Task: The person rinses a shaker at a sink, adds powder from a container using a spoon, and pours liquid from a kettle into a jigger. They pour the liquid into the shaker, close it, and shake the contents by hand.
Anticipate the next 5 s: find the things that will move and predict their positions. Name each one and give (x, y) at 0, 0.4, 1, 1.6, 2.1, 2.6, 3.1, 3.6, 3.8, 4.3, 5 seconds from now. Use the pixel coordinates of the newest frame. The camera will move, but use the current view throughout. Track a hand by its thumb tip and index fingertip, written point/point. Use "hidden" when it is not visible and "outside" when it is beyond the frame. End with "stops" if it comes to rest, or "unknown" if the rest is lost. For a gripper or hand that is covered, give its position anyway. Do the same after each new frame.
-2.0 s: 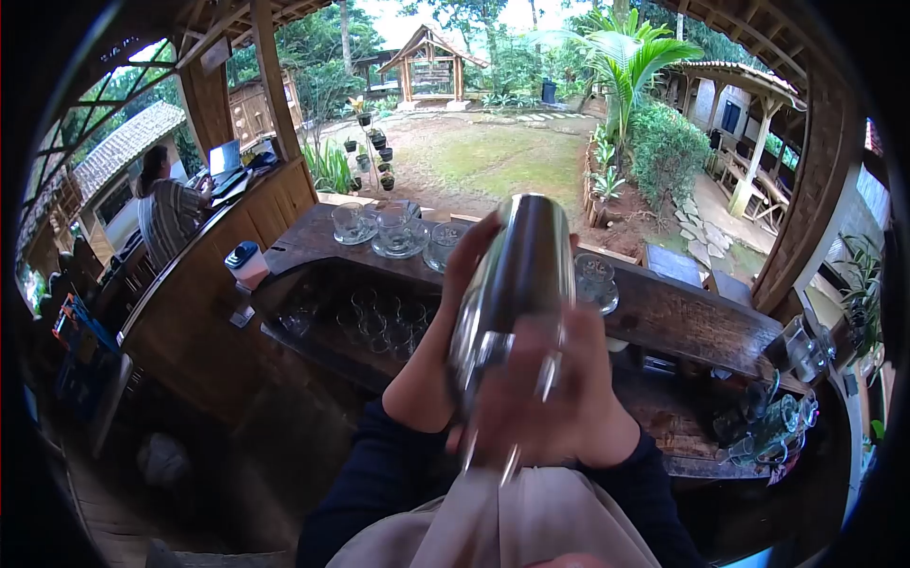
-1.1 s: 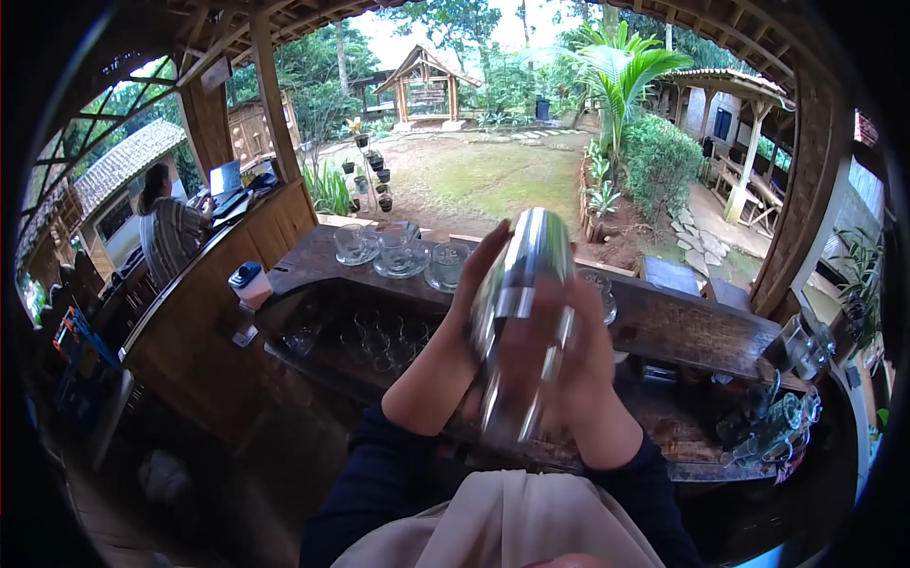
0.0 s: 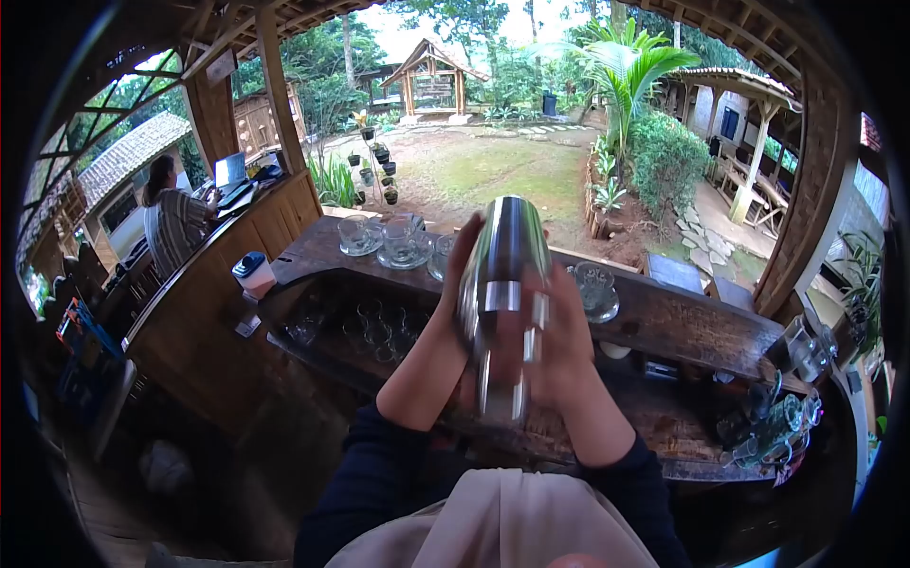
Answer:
stainless steel cocktail shaker: (505, 295) (563, 294) (531, 266) (545, 315) (543, 325) (529, 332) (542, 365) (528, 337) (538, 275) (541, 309) (527, 326)
left hand: (467, 226)/(517, 228) (524, 229)/(565, 233) (496, 243)/(530, 242) (520, 235)/(574, 240) (504, 247)/(542, 231) (484, 238)/(536, 219) (488, 249)/(551, 241) (481, 243)/(517, 226) (503, 252)/(537, 246) (515, 256)/(553, 256) (508, 251)/(553, 249)
right hand: (488, 361)/(492, 324) (531, 342)/(563, 328) (520, 307)/(539, 262) (522, 369)/(546, 322) (519, 355)/(542, 300) (498, 415)/(496, 412) (502, 455)/(526, 459) (504, 394)/(509, 377) (519, 312)/(540, 267) (518, 356)/(542, 305) (509, 368)/(517, 322)

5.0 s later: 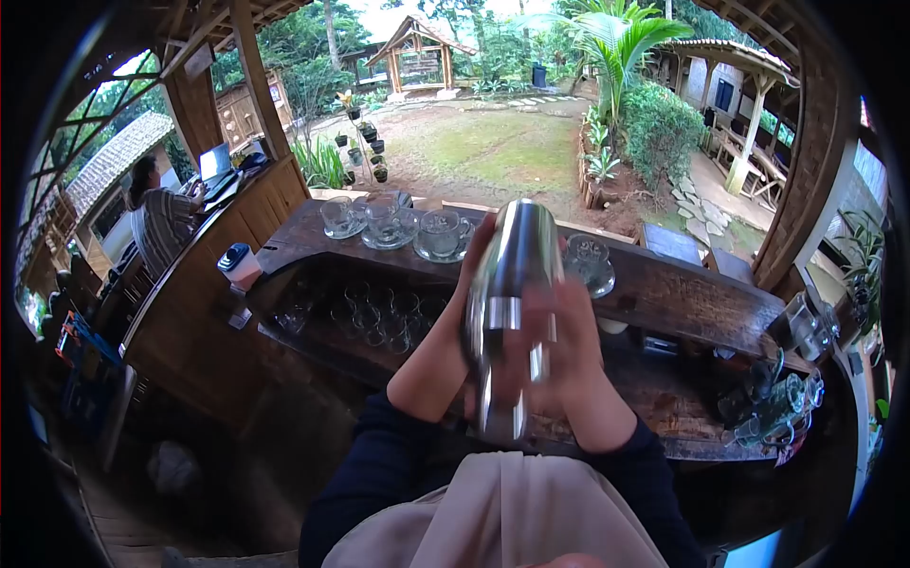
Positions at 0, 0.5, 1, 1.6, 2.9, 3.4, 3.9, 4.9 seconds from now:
stainless steel cocktail shaker: (512, 310) (495, 272) (526, 253) (517, 305) (529, 281) (590, 287) (763, 306) (808, 390)
left hand: (490, 228)/(539, 223) (474, 245)/(512, 239) (509, 242)/(539, 236) (488, 231)/(537, 231) (490, 251)/(525, 247) (561, 220)/(605, 226) (748, 202)/(769, 213) (834, 229)/(855, 237)
right hand: (493, 357)/(499, 308) (485, 316)/(499, 272) (509, 290)/(533, 246) (491, 363)/(507, 343) (513, 329)/(532, 280) (556, 364)/(595, 312) (734, 349)/(808, 304) (799, 373)/(849, 371)

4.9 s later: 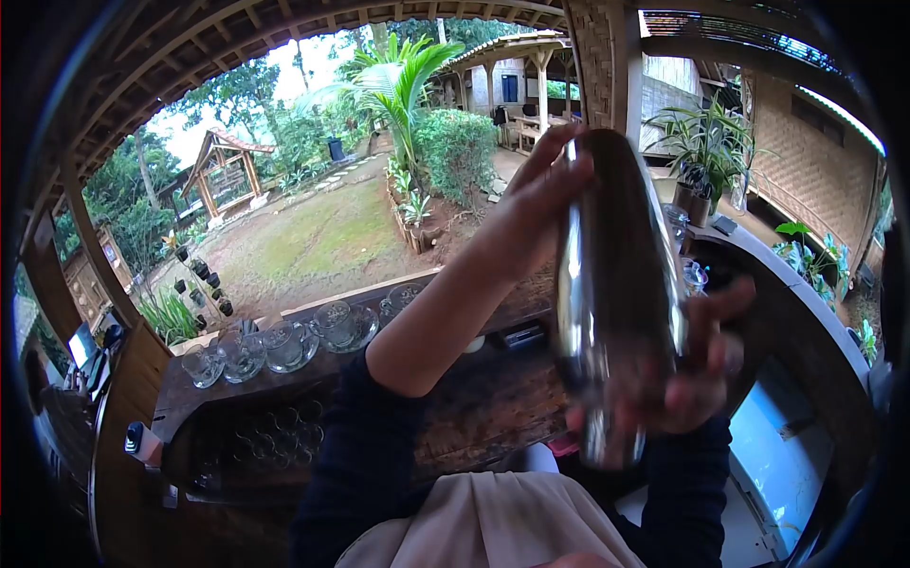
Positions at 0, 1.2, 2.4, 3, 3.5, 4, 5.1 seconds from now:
stainless steel cocktail shaker: (617, 295) (592, 239) (559, 211) (564, 252) (524, 300) (407, 378) (311, 366)
left hand: (566, 156)/(599, 145) (546, 163)/(571, 169) (537, 158)/(571, 164) (544, 165)/(573, 172) (473, 200)/(521, 195) (325, 288)/(397, 238) (279, 358)/(310, 327)
right hand: (600, 289)/(640, 253) (573, 299)/(597, 234) (542, 254)/(558, 217) (544, 290)/(548, 270) (495, 348)/(504, 308) (449, 453)/(420, 450) (308, 415)/(297, 372)

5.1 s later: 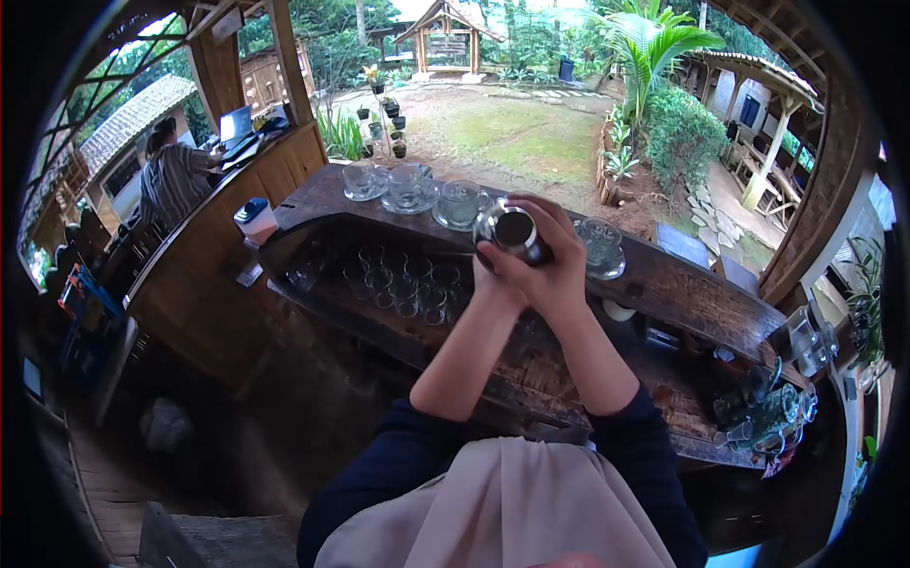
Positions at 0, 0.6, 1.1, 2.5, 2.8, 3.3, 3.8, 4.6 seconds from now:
stainless steel cocktail shaker: (509, 233) (523, 257) (521, 259) (500, 242) (503, 214) (508, 218) (515, 234) (503, 304)
left hand: (472, 208)/(521, 199) (475, 212)/(522, 209) (483, 197)/(545, 197) (460, 187)/(529, 178) (481, 205)/(517, 195) (494, 202)/(539, 202) (486, 212)/(533, 209) (449, 211)/(543, 198)
right hand: (483, 275)/(505, 228) (504, 294)/(525, 246) (494, 316)/(510, 305) (477, 304)/(481, 298) (486, 251)/(504, 204) (488, 253)/(504, 211) (486, 264)/(503, 221) (474, 391)/(473, 412)

